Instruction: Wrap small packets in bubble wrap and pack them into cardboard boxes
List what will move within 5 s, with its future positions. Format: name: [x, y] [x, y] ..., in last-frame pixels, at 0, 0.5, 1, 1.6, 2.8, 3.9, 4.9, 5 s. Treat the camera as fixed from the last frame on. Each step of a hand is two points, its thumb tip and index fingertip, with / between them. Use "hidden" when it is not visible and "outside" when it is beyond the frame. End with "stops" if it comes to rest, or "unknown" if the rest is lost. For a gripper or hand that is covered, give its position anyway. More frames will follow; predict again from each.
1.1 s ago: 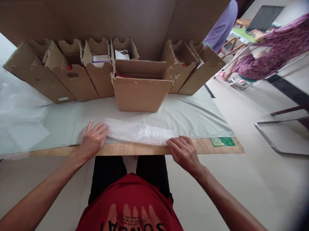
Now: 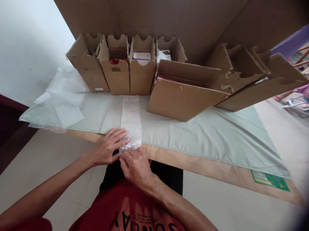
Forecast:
folded bubble wrap sheet: [131, 123] [134, 122] [134, 120] [133, 120] [131, 119] [132, 121] [143, 148] [145, 148]
left hand: [120, 151]/[130, 141] [124, 138]/[126, 137] [123, 129]/[122, 122] [122, 128]/[122, 120] [124, 136]/[129, 125] [127, 123]/[127, 116] [144, 146]/[144, 135] [147, 148]/[145, 133]
right hand: [120, 159]/[120, 158] [135, 143]/[133, 139] [138, 129]/[139, 123] [137, 128]/[142, 118] [134, 132]/[131, 131] [136, 133]/[131, 126] [145, 144]/[144, 134] [150, 142]/[150, 139]

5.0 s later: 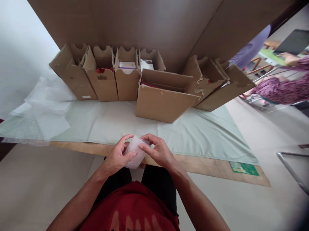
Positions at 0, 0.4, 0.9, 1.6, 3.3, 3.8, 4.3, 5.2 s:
folded bubble wrap sheet: [135, 151] [152, 150] [243, 76] [186, 78] hidden [156, 97] stops
cardboard file box with red patterned packets: [164, 98] [164, 98] [168, 96] [169, 95] [168, 94] [169, 93] [166, 106] [161, 104]
left hand: [137, 151]/[135, 137] [144, 143]/[148, 135] [151, 99]/[159, 98] [149, 108]/[157, 107] [148, 107]/[155, 107] [144, 101]/[133, 85] [145, 109]/[140, 102] [128, 115]/[124, 104]
right hand: [139, 144]/[139, 142] [161, 147]/[164, 148] [248, 77]/[257, 79] [196, 71]/[197, 73] unknown

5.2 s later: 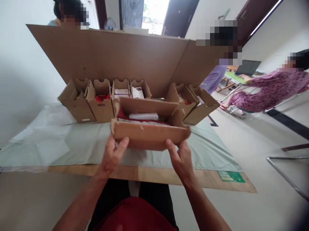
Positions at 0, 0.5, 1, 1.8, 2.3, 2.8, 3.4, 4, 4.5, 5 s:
cardboard file box with red patterned packets: [147, 126] [147, 133] [150, 130] [172, 131] [166, 118] [165, 109] [165, 103] [160, 97] stops
cardboard file box with white cartons: [140, 90] [140, 90] [140, 90] [140, 90] [140, 90] [140, 90] [140, 90] [140, 99] [149, 120] [168, 138]
left hand: [122, 137]/[119, 127] [123, 143]/[119, 133] [124, 144]/[122, 133] [157, 139]/[150, 128] unknown
right hand: [164, 138]/[164, 134] [165, 142]/[165, 134] [167, 147]/[173, 135] [181, 157]/[191, 147] [171, 136]/[173, 132] [167, 129]/[168, 124] [160, 127]/[161, 120] [148, 105]/[145, 96] [170, 129]/[168, 129] [187, 164]/[190, 149]

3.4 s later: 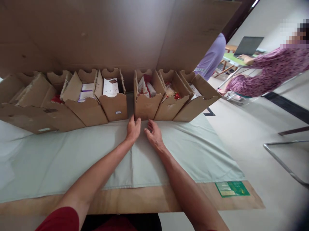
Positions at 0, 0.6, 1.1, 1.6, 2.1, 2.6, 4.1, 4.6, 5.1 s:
cardboard file box with red patterned packets: [147, 98] [135, 89] stops
cardboard file box with white cartons: [113, 96] [111, 96] [118, 129] [144, 153] [132, 126] [136, 121] stops
folded bubble wrap sheet: outside outside outside outside outside outside [65, 166] [114, 170] [118, 165]
left hand: [138, 119]/[137, 115] [140, 185]/[142, 167] [101, 177]/[104, 164] [110, 156]/[107, 133] [108, 142]/[103, 127] [106, 149]/[102, 131] outside [73, 177]/[85, 179] [63, 181]/[77, 186]
right hand: [144, 128]/[146, 119] [120, 103]/[114, 91] [143, 142]/[140, 143] [170, 194]/[175, 168] [148, 143]/[153, 133] unknown

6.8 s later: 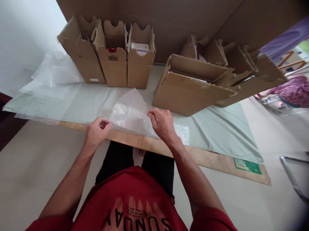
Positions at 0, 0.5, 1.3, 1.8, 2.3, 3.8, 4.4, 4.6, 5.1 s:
folded bubble wrap sheet: [142, 119] [144, 118] [157, 126] [158, 127] [158, 127] [155, 129] [163, 133] stops
left hand: [111, 123]/[108, 122] [130, 102]/[129, 103] [131, 110]/[128, 113] [151, 127]/[155, 120] [134, 124]/[134, 115] [135, 146]/[142, 136] [130, 136]/[131, 135] [133, 124]/[131, 126] [135, 119]/[130, 120]
right hand: [148, 114]/[145, 116] [152, 112]/[150, 101] [198, 117]/[199, 115] [170, 130]/[166, 122] [196, 138]/[199, 132] [179, 158]/[178, 147] [198, 158]/[197, 159] [205, 146]/[205, 148] [199, 145]/[201, 144]

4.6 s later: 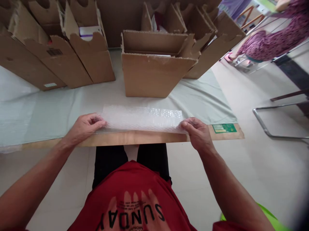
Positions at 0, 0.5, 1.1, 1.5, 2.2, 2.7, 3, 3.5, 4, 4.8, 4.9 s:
folded bubble wrap sheet: [141, 119] [142, 120] [143, 119] [144, 118] [144, 118] [142, 122] [124, 127] [119, 125] [110, 111] [115, 108] [116, 108]
left hand: [106, 122]/[105, 125] [109, 116]/[106, 119] [110, 113]/[105, 113] [148, 133]/[152, 119] [106, 116]/[102, 117] [98, 109]/[99, 112] [103, 88]/[106, 90] [99, 137]/[113, 126] [108, 133]/[112, 134] [105, 121]/[103, 110] [105, 121]/[104, 111]
right hand: [182, 122]/[183, 124] [179, 123]/[181, 121] [181, 120]/[184, 114] [180, 121]/[181, 113] [180, 118]/[176, 112] [177, 130]/[170, 121] [137, 156]/[137, 135] [129, 156]/[126, 146] [136, 141]/[140, 120] [124, 119]/[125, 112] [124, 119]/[126, 110]

